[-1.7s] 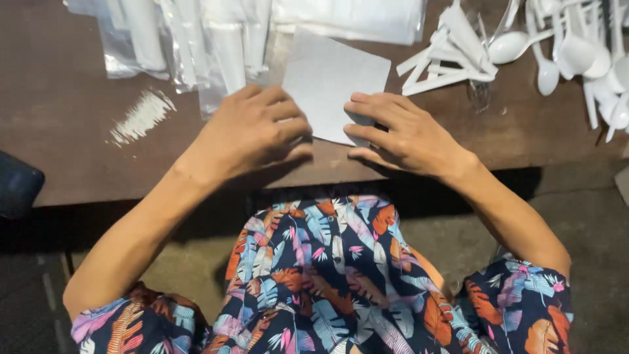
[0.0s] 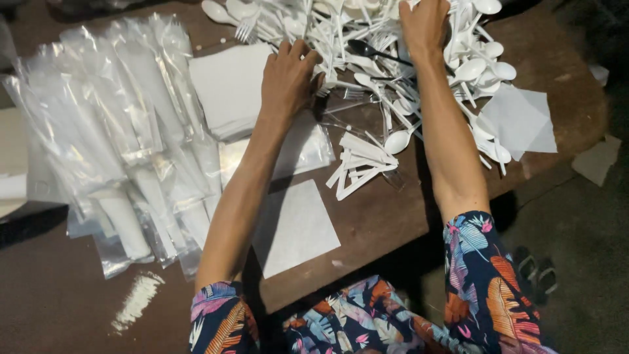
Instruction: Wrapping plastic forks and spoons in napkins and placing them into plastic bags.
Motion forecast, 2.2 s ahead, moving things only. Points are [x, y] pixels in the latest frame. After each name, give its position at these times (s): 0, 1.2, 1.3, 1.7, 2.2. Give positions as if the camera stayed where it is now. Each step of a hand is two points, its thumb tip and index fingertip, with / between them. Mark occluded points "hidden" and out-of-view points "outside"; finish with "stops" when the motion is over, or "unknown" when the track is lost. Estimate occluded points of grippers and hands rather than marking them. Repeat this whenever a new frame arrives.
white plastic spoon: hidden outside outside [404, 14] [386, 36]
left hand: [319, 75]/[315, 61] [373, 31]/[375, 33] [372, 30]/[373, 32] [356, 23]/[361, 24] [360, 90]/[352, 73]

